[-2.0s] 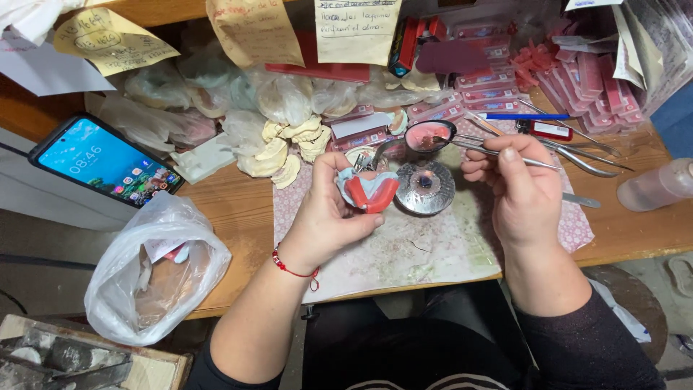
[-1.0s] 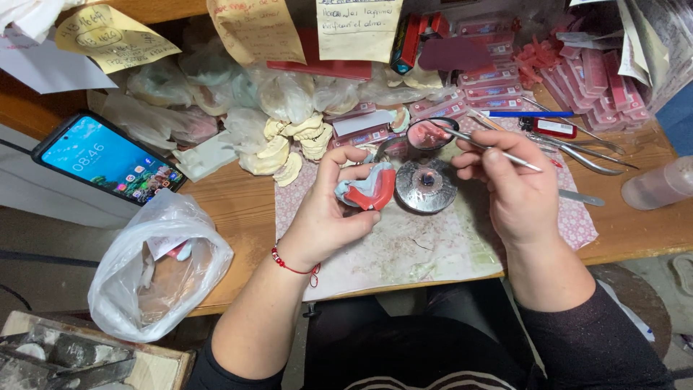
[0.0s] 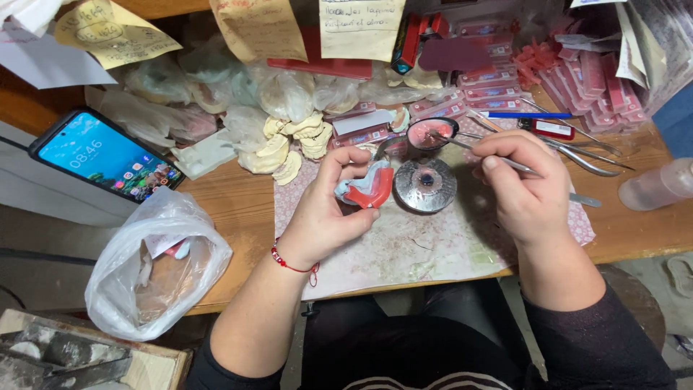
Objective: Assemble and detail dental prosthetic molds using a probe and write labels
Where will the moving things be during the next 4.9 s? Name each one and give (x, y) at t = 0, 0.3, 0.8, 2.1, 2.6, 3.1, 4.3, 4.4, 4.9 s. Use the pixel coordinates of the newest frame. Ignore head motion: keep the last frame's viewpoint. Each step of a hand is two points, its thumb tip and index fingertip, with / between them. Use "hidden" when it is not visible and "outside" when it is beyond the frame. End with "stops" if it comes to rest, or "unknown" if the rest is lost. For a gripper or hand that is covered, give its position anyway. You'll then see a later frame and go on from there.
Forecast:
blue dental mold with red wax rim: (366, 186) (366, 185) (368, 186) (365, 184) (373, 196) (378, 197) (381, 200) (379, 199) (376, 193)
metal wax spatula probe: (489, 155) (490, 150) (494, 148) (486, 178) (487, 178) (479, 186) (448, 228) (453, 223) (512, 152)
left hand: (374, 213)/(364, 157) (373, 213)/(366, 160) (373, 214)/(368, 162) (366, 218)/(368, 131) (382, 232)/(373, 169) (387, 215)/(386, 170) (386, 216)/(390, 173) (386, 215)/(389, 172) (389, 215)/(381, 166)
right hand: (487, 155)/(477, 151) (494, 150)/(485, 144) (503, 144)/(491, 142) (507, 177)/(486, 171) (508, 176)/(487, 171) (501, 184)/(477, 179) (448, 228)/(432, 219) (448, 231)/(431, 222) (520, 149)/(508, 144)

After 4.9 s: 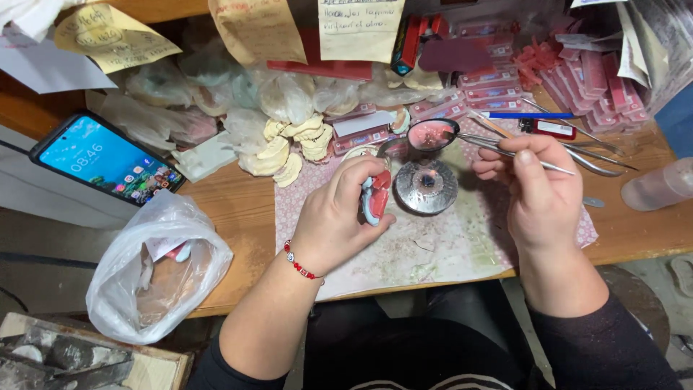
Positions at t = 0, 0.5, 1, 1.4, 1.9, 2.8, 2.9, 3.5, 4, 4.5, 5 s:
blue dental mold with red wax rim: (375, 197) (376, 200) (377, 200) (375, 198) (372, 191) (381, 199) (381, 199) (379, 200) (372, 195) (354, 184) (351, 212)
metal wax spatula probe: (511, 155) (493, 159) (496, 153) (500, 167) (485, 178) (454, 205) (454, 206) (448, 221) (512, 186) (515, 187) (477, 200)
left hand: (388, 219)/(380, 170) (390, 220)/(381, 171) (390, 221)/(382, 171) (389, 220)/(379, 170) (386, 215)/(371, 159) (389, 212)/(390, 172) (387, 216)/(389, 173) (385, 215)/(390, 171) (385, 215)/(379, 168) (382, 216)/(350, 159) (373, 245)/(341, 190)
right hand: (519, 152)/(508, 146) (498, 159)/(488, 152) (503, 150)/(489, 145) (513, 161)/(495, 162) (508, 176)/(490, 172) (452, 206)/(435, 200) (452, 208)/(435, 202) (443, 226)/(430, 220) (500, 186)/(485, 178) (515, 208)/(506, 173) (535, 196)/(529, 189)

